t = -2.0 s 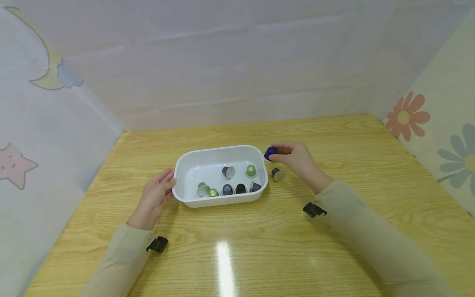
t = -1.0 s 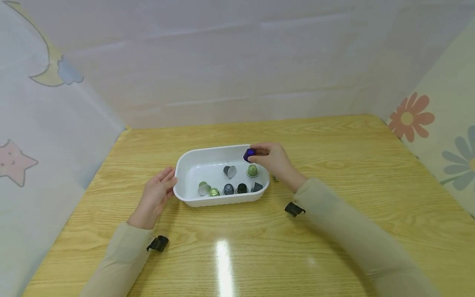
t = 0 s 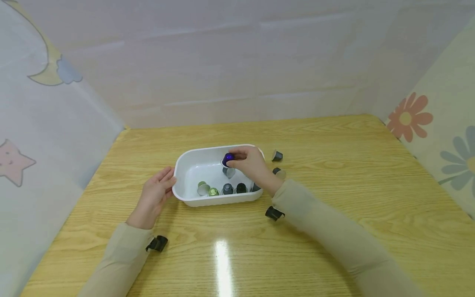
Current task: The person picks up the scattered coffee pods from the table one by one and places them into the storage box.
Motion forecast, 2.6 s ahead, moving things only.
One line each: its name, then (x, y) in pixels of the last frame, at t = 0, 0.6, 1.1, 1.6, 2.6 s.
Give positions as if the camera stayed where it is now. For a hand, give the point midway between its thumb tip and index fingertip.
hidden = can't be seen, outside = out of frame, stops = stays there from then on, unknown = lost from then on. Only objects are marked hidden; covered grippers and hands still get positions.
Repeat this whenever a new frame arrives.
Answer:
purple coffee pod: (228, 160) (217, 165) (216, 168) (210, 181) (210, 181)
right hand: (232, 159) (220, 164) (219, 166) (226, 167) (264, 158)

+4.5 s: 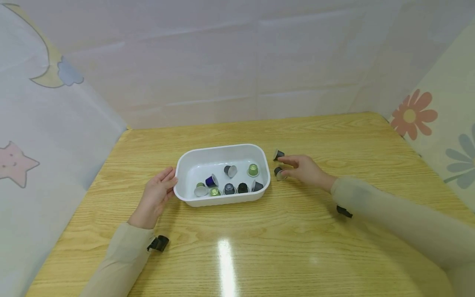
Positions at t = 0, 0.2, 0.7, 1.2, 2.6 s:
dark gray coffee pod: (280, 173) (280, 173) (281, 172) (282, 168) (273, 149)
right hand: (285, 167) (282, 169) (282, 172) (283, 167) (274, 149)

